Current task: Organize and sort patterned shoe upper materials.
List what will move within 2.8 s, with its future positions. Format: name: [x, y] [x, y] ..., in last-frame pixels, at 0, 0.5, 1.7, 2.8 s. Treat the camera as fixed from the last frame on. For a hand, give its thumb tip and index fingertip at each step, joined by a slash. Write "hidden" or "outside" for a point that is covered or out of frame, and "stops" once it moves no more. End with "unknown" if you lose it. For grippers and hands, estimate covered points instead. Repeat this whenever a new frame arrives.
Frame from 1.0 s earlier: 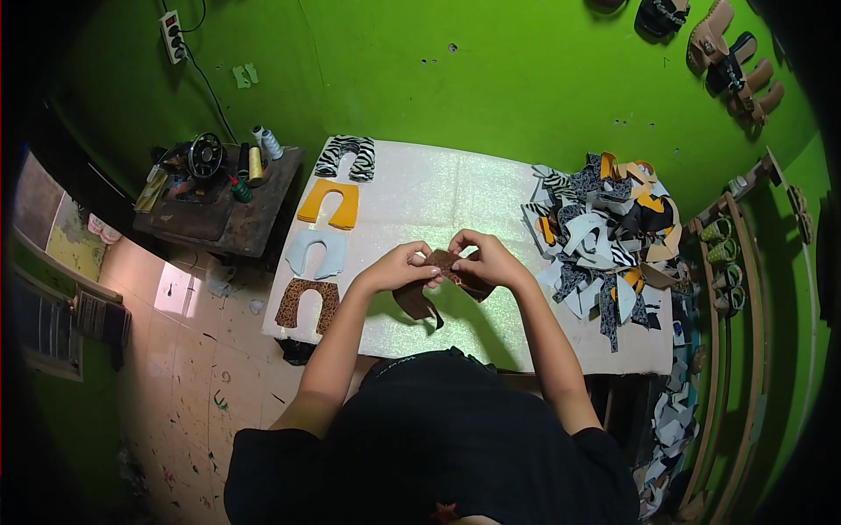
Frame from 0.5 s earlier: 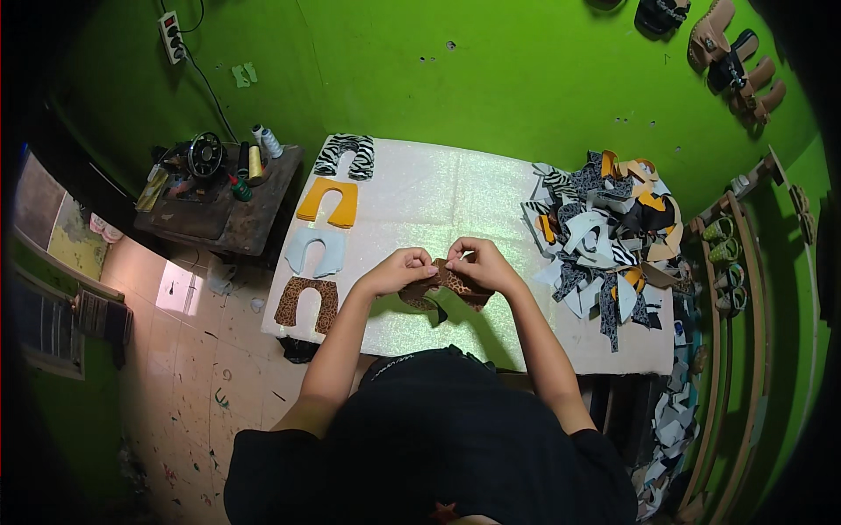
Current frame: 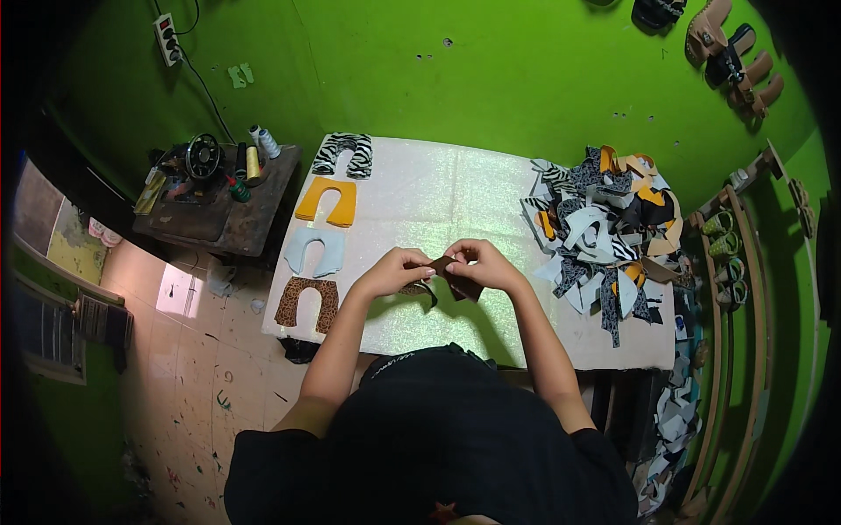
brown leopard-print shoe upper piece: [442, 268] [401, 262] [312, 291] [310, 290]
left hand: [432, 273]/[433, 274] [387, 288]/[399, 290] [300, 296]/[288, 284] [398, 286]/[391, 267]
right hand: [451, 265]/[451, 260] [416, 258]/[421, 258] [337, 306]/[349, 291] [412, 277]/[409, 272]

